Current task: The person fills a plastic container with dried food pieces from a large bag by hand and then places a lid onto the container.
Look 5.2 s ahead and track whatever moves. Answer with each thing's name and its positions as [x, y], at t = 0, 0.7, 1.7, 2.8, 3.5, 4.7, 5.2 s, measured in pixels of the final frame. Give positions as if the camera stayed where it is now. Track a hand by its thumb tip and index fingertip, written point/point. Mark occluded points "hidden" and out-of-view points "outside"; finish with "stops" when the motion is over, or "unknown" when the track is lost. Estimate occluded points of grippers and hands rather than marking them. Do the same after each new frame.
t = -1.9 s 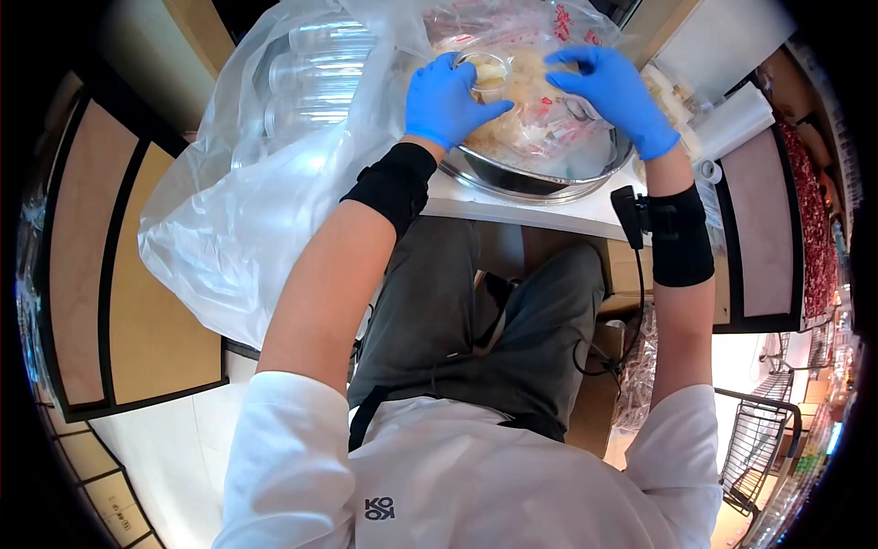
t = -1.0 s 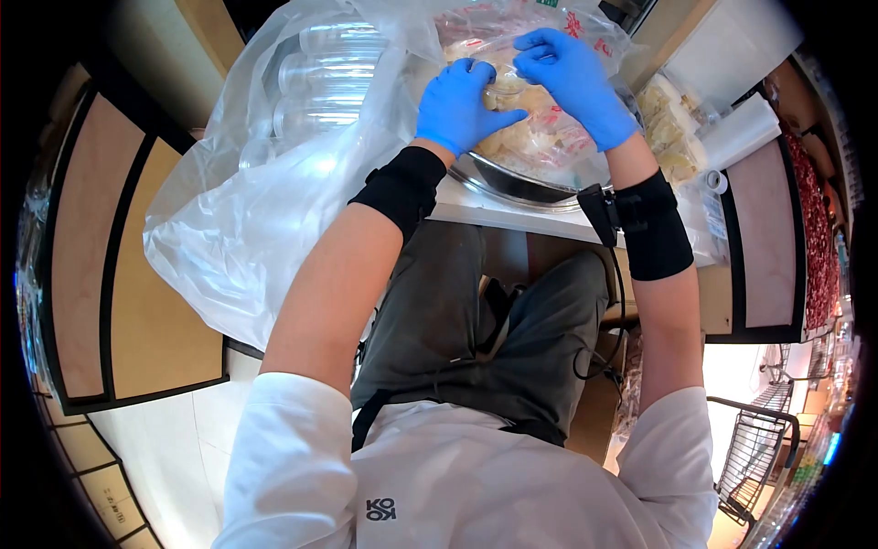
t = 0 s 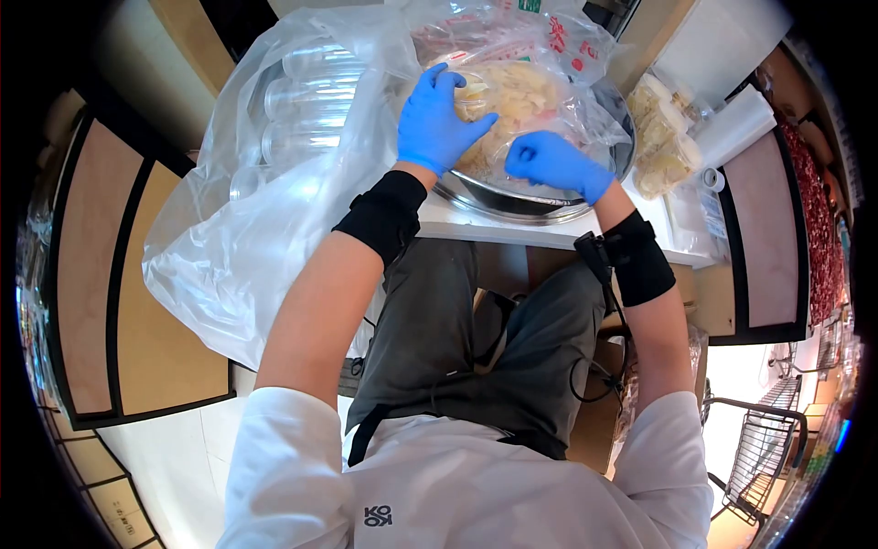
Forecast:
clear plastic jar of dried slices: [471, 99] [456, 91] [469, 99] [476, 104] [465, 111] [461, 92] [475, 79]
printed plastic bag of dried slices: [523, 93] [513, 87] [514, 74] stops
pale dried food slice: hidden hidden hidden [582, 121] [486, 81] [504, 71] [491, 56]
left hand: [493, 114]/[459, 90] [482, 100]/[438, 67] [491, 117]/[453, 94] [490, 121]/[465, 74] [475, 92]/[461, 73] [475, 81]/[465, 73] [492, 66]/[484, 60]
right hand: [515, 164]/[513, 167] [532, 80]/[529, 76] [540, 96]/[539, 91] [591, 121]/[584, 110] [488, 85]/[486, 72] [499, 73]/[504, 62] [499, 63]/[500, 57]

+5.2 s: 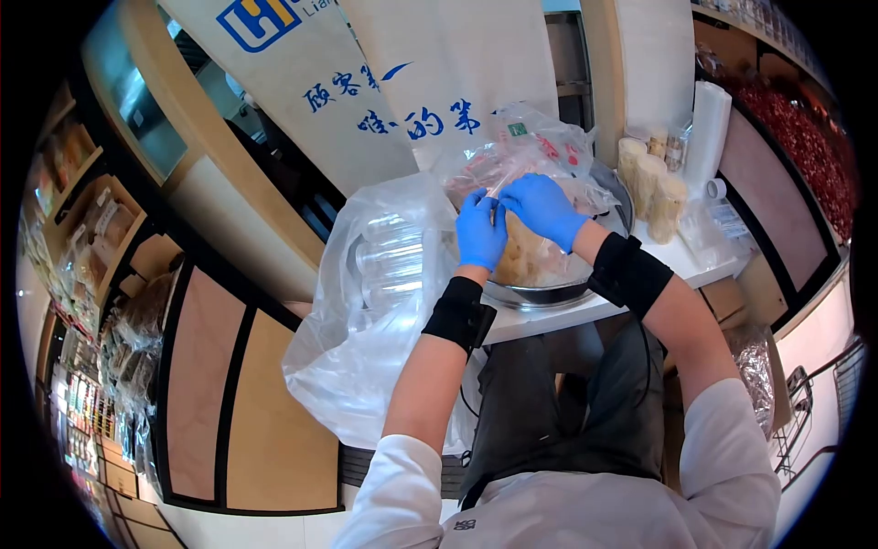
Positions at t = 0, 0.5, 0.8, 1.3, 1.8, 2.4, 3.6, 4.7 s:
clear plastic jar of dried slices: [495, 217] [485, 211] [482, 215] [484, 207] [490, 208] [488, 226] hidden [524, 235]
printed plastic bag of dried slices: [530, 185] [530, 185] [524, 205] [530, 197] [531, 199] [537, 205] [549, 192] [535, 192]
left hand: [503, 203]/[496, 200] [490, 195]/[485, 194] [492, 198]/[483, 192] [487, 196]/[486, 185] [490, 195]/[491, 183] [501, 224]/[492, 217] [507, 220]/[499, 223] [541, 248]/[514, 236]
right hand: [506, 200]/[506, 194] [502, 175]/[503, 175] [526, 168]/[528, 168] [527, 183]/[527, 184] [552, 207]/[557, 192] [555, 209]/[558, 197] [552, 207]/[548, 200] [557, 197]/[560, 188]

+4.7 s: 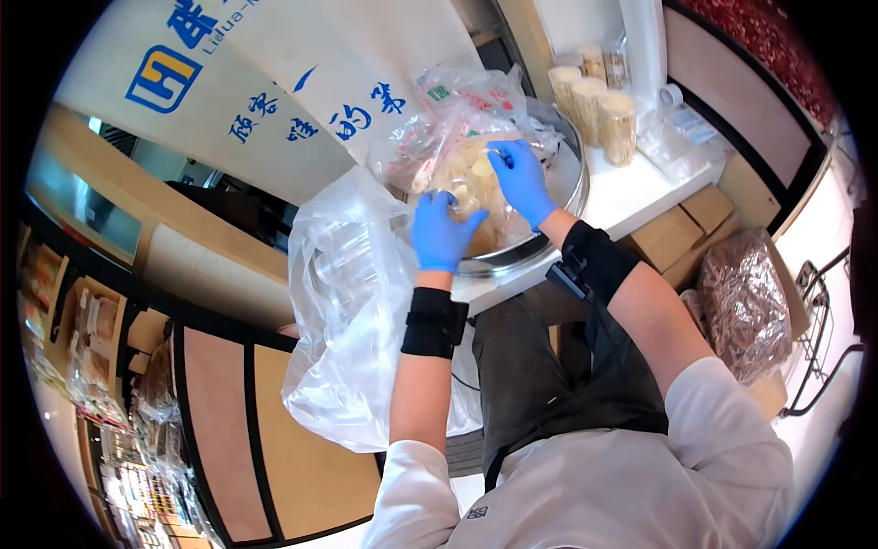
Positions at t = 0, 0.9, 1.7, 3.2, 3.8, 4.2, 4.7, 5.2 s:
clear plastic jar of dried slices: [462, 203] [465, 212] [467, 211] [465, 209] [461, 217] stops
left hand: [484, 211]/[452, 207] [488, 205]/[455, 196] [483, 214]/[463, 200] [489, 217]/[462, 199] [483, 229]/[457, 203] [479, 240]/[463, 208] [476, 247]/[462, 210] [480, 236]/[459, 201]
right hand: [488, 152]/[489, 142] [467, 194]/[471, 190] [511, 175]/[514, 172] [487, 173]/[485, 173] [489, 177]/[484, 173] stops

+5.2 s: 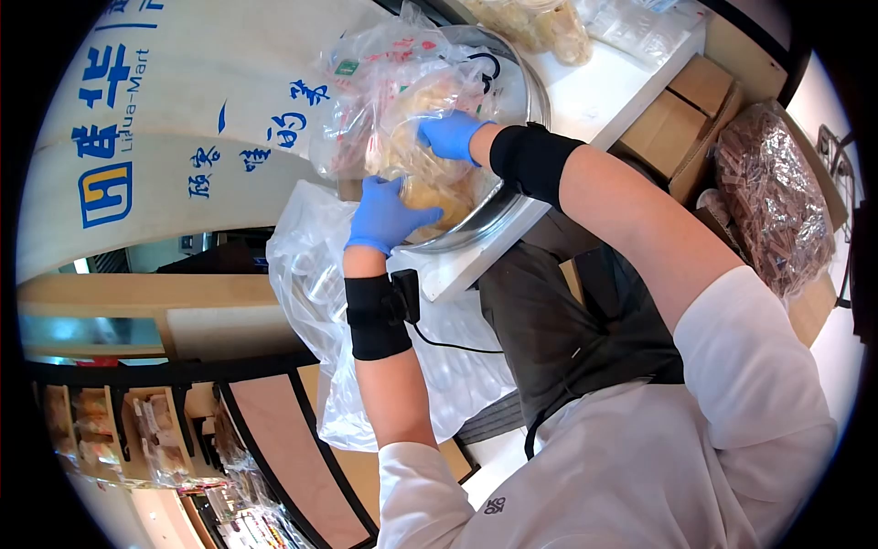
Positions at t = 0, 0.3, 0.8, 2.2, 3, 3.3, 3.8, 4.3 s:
printed plastic bag of dried slices: [405, 114] [406, 112] [401, 115] [344, 178] [344, 178] [344, 178] [344, 178] [376, 140]
left hand: [437, 209]/[404, 177] [443, 196]/[404, 166] [439, 198]/[404, 166] [444, 187]/[373, 165] [436, 189]/[379, 168] [437, 189]/[379, 167] [436, 192]/[377, 166] [425, 184]/[394, 193]
right hand: [432, 138]/[426, 137] [427, 137]/[424, 135] [425, 137]/[419, 135] [405, 176]/[400, 178] [399, 176]/[398, 175] [403, 161]/[378, 153] [403, 163]/[384, 153] [452, 115]/[454, 114]

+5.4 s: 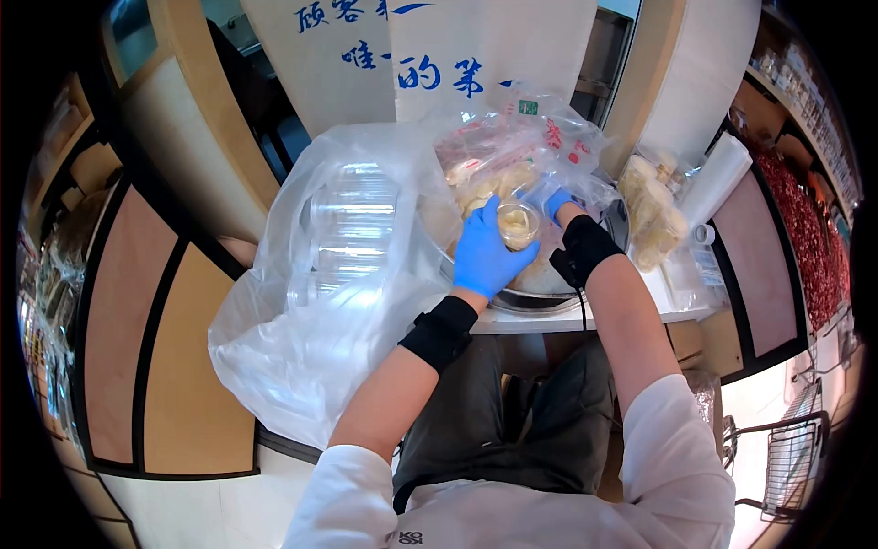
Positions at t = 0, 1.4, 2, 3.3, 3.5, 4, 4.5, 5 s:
clear plastic jar of dried slices: [516, 224] [522, 227] [520, 232] [535, 249] [536, 252] [539, 256] [540, 246] [532, 239]
printed plastic bag of dried slices: [514, 172] [510, 190] [510, 190] [510, 190] [510, 190] [510, 190] [514, 188] [514, 181]
left hand: [535, 242]/[490, 197] [539, 250]/[497, 193] [540, 252]/[501, 198] [533, 275]/[521, 214] [531, 280]/[520, 220] [543, 282]/[515, 244] [543, 283]/[516, 225] [543, 271]/[514, 203]
right hand: [521, 190]/[525, 186] [529, 206]/[524, 199] [521, 206]/[512, 203] [536, 229]/[532, 224] [532, 232]/[527, 229] [538, 234]/[530, 234] [568, 209]/[564, 210] [536, 207]/[527, 191]

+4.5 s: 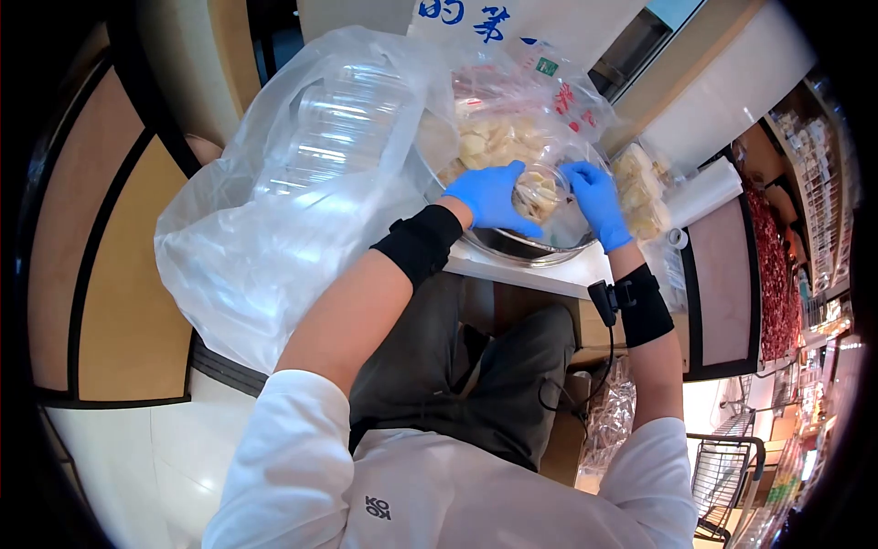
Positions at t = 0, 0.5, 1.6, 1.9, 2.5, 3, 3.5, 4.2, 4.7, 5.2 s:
pale dried food slice: hidden hidden hidden hidden hidden [558, 151] [542, 176] [536, 178] [532, 186] [532, 192]
left hand: [534, 230]/[515, 168] [539, 218]/[523, 145] [536, 208]/[525, 164] [536, 208]/[525, 166] [535, 201]/[521, 158] [535, 205]/[515, 134] [537, 211]/[516, 149] [538, 212]/[517, 152] [537, 215]/[523, 155] [529, 222]/[515, 166]
right hand: [569, 168]/[563, 168] [535, 158]/[529, 142] [485, 158]/[479, 141] [480, 151]/[478, 136] [520, 145]/[515, 144] [573, 137]/[559, 129] [547, 166]/[536, 162] [540, 177]/[533, 171] [532, 193]/[529, 180] [536, 189]/[538, 180]

